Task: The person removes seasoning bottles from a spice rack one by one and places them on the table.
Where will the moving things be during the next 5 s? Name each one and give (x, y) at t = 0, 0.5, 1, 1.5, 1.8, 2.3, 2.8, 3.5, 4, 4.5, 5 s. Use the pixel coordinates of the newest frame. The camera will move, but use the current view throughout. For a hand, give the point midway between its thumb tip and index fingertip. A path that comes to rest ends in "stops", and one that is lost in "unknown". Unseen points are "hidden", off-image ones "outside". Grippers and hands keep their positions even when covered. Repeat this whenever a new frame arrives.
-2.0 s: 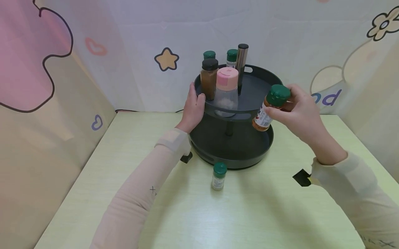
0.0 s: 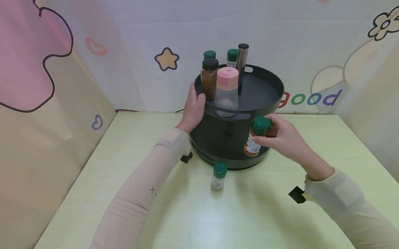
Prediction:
green-capped jar of red-orange seasoning: (256, 137) (254, 142) (252, 148) (248, 156) (246, 159) (243, 163) (240, 168) (238, 172) stops
right hand: (253, 131) (251, 137) (249, 143) (245, 151) (243, 154) (240, 159) (238, 163) (235, 167) stops

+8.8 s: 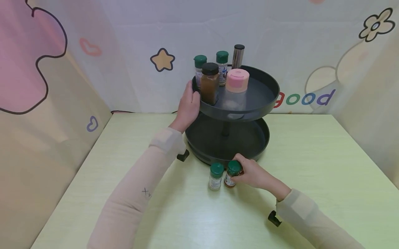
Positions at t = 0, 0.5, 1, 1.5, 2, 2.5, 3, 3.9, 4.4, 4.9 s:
left hand: (195, 88) (197, 90) (199, 93) (203, 95) (208, 99) (205, 99) unknown

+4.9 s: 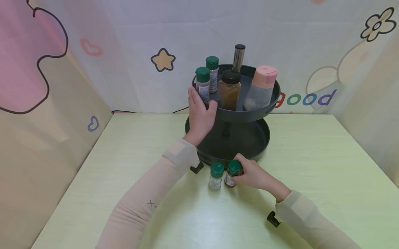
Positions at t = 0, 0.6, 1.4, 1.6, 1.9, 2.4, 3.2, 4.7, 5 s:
right hand: (231, 170) (231, 170) (230, 169) (231, 168) (234, 161) (240, 152) (250, 134) (268, 101) (267, 96)

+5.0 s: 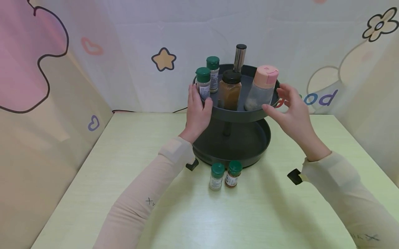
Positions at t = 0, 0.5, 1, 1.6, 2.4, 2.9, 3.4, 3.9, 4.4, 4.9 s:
translucent bottle with pink cap: (262, 89) (262, 89) (261, 89) (261, 89) (261, 89) (261, 88) (262, 85) (264, 82) (264, 78) (266, 79)
right hand: (268, 97) (264, 93) (262, 89) (260, 87) (260, 87) (259, 85) (259, 82) (260, 79) (261, 75) (262, 75)

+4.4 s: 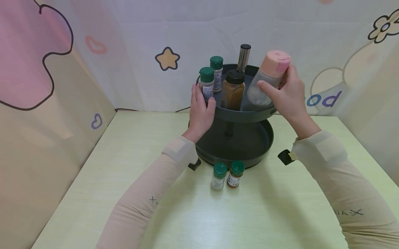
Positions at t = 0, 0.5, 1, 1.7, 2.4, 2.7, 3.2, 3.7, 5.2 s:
translucent bottle with pink cap: (268, 79) (270, 79) (273, 82) (275, 90) (277, 101) (278, 107) (278, 117) (275, 127) (267, 148)
right hand: (265, 76) (267, 76) (269, 79) (270, 87) (273, 97) (274, 104) (275, 113) (273, 121) (265, 142)

